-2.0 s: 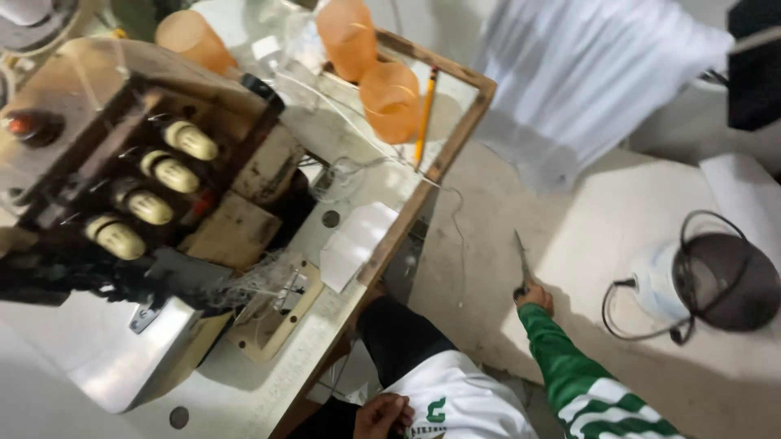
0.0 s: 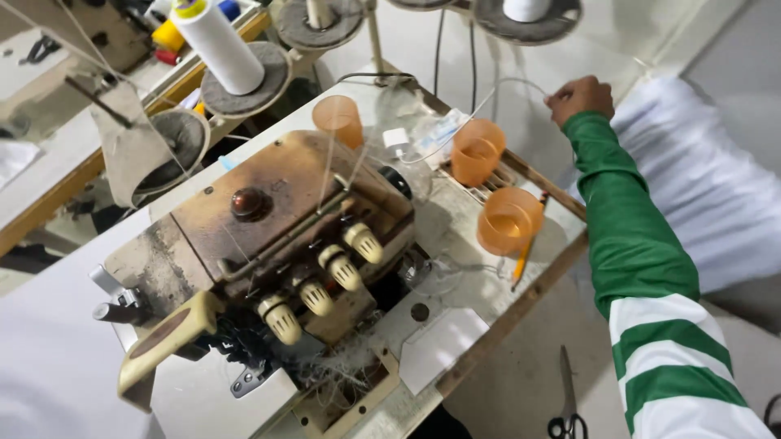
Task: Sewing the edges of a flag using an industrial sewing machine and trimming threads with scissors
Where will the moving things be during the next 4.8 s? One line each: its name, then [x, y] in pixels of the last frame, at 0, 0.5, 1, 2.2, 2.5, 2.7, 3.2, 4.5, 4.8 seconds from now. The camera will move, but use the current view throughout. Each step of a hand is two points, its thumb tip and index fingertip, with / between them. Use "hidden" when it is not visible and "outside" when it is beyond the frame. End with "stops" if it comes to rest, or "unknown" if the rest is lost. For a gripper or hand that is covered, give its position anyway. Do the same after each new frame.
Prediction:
right hand: [543, 99]/[552, 102] [549, 167]/[550, 161] [600, 342]/[616, 330] outside outside outside outside outside outside

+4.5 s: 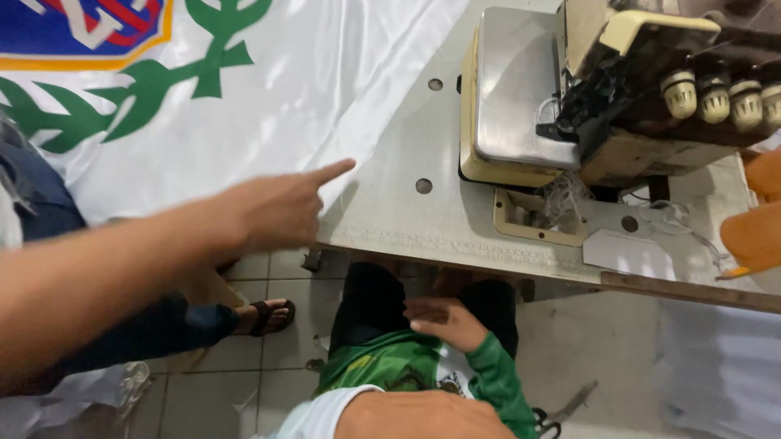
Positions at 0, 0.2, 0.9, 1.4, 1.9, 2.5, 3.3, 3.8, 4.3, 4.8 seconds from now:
white satin flag with 29 emblem: [195, 104] [195, 104] [213, 116] [221, 121] [240, 129] [303, 167] [401, 225] [402, 209] [526, 136] [563, 93]
left hand: outside [301, 179]/[293, 195] unknown
right hand: [411, 326]/[406, 303] [423, 304]/[429, 297] [315, 304]/[309, 270] [288, 322]/[271, 288] [326, 285]/[323, 281] [476, 366]/[462, 338] [432, 374]/[448, 362] [455, 311]/[453, 301] [520, 242]/[512, 222] [542, 235]/[527, 211]

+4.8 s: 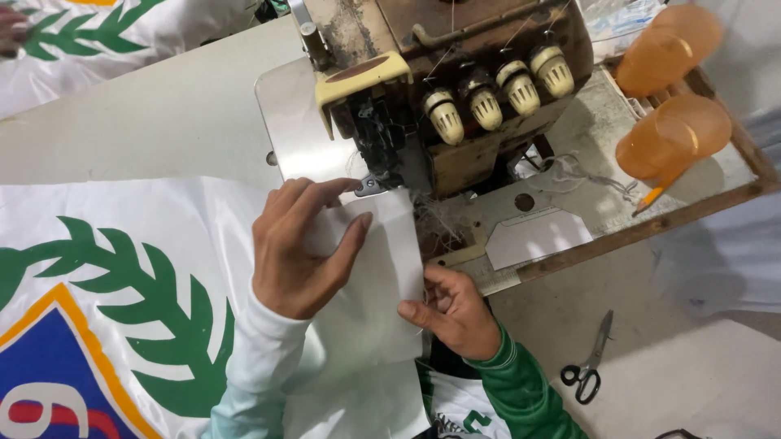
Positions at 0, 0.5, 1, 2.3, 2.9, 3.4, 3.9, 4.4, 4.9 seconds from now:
white satin flag with 29 emblem: [189, 317] [186, 315] [194, 299] [203, 294] [210, 289] [209, 283] [216, 271] [211, 267] [212, 267]
left hand: [365, 213]/[352, 189] [295, 180]/[271, 149] [373, 223]/[368, 192] [379, 229]/[369, 200] [379, 224]/[368, 198] [379, 219]/[367, 192] [377, 202]/[365, 176] [369, 192]/[358, 164] [353, 172]/[348, 139]
right hand: [403, 306]/[389, 273] [379, 287]/[371, 260] [388, 278]/[379, 253] [410, 295]/[395, 279] [413, 297]/[403, 297] [412, 289]/[396, 275] [409, 274]/[393, 258] [403, 264]/[387, 244] [394, 249]/[381, 226]

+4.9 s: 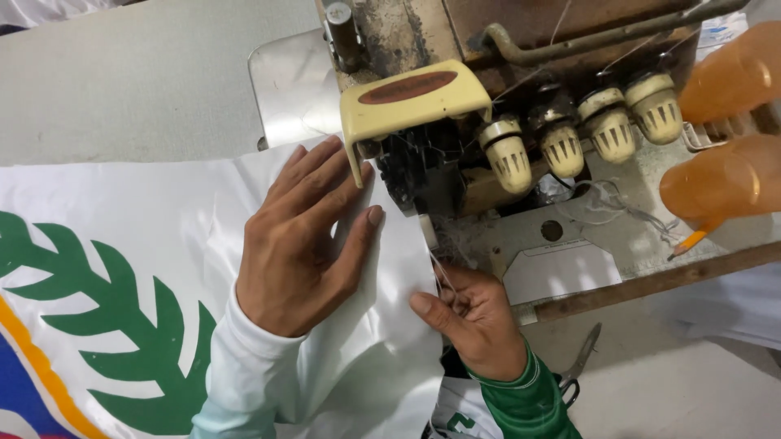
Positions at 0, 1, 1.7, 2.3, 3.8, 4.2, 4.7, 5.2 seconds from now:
white satin flag with 29 emblem: [183, 305] [159, 367] [182, 338] [183, 306] [212, 293] [196, 340] [197, 337] [167, 368]
left hand: [376, 210]/[374, 165] [360, 244]/[355, 223] [376, 297]/[374, 263] [365, 241]/[364, 205] [136, 259]/[86, 217] [45, 345]/[30, 342] [31, 311]/outside unknown
right hand: [413, 299]/[397, 262] [457, 357]/[466, 310] [429, 377]/[405, 351] [417, 341]/[398, 310] [578, 335]/[581, 322] [428, 372]/[455, 304] [422, 396]/[429, 389] [442, 431]/[439, 414]

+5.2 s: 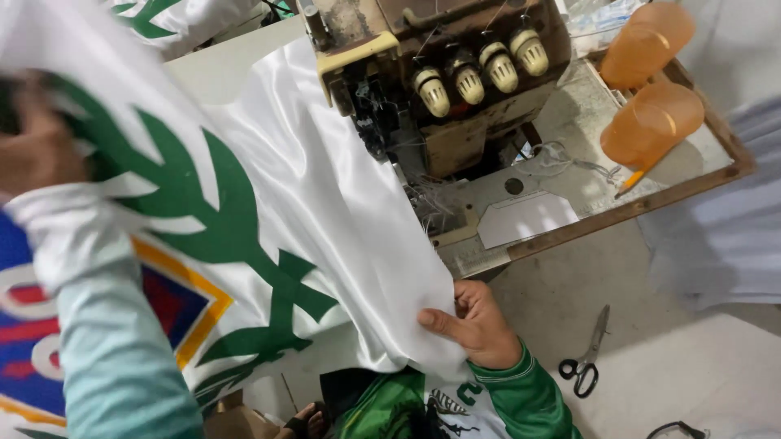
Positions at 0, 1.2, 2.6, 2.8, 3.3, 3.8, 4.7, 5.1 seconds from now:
white satin flag with 29 emblem: [220, 232] [243, 190] [248, 150] [248, 146] [240, 164] [265, 137] [270, 124] [270, 114]
right hand: [421, 317]/[422, 315] [418, 301]/[422, 321] [398, 247]/[384, 236] [393, 240]/[379, 235] [396, 235]/[401, 226] [411, 213]/[390, 212] [403, 207]/[417, 233] [403, 199]/[407, 222]

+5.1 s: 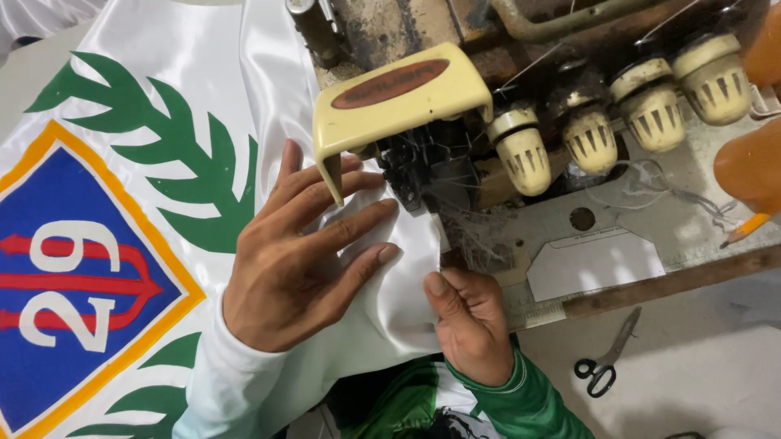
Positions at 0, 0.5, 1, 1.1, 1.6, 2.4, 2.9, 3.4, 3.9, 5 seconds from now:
white satin flag with 29 emblem: [201, 232] [197, 222] [187, 224] [185, 225] [177, 224] [150, 243] [151, 238] [130, 235] [101, 255] [120, 359]
left hand: [395, 250]/[395, 213] [383, 234]/[388, 196] [378, 224]/[383, 185] [377, 224]/[382, 180] [368, 221]/[376, 174] [348, 218]/[362, 176] [343, 204]/[359, 161] [338, 192]/[353, 145] [327, 170]/[336, 129] [316, 274]/[283, 244]
right hand: [430, 279]/[433, 314] [421, 290]/[433, 328] [416, 290]/[442, 330] [415, 289]/[440, 329] [408, 292]/[433, 333] [389, 314]/[373, 324] [384, 333]/[358, 299] [373, 398]/[369, 313] [337, 434]/[335, 277] [408, 431]/[388, 353]

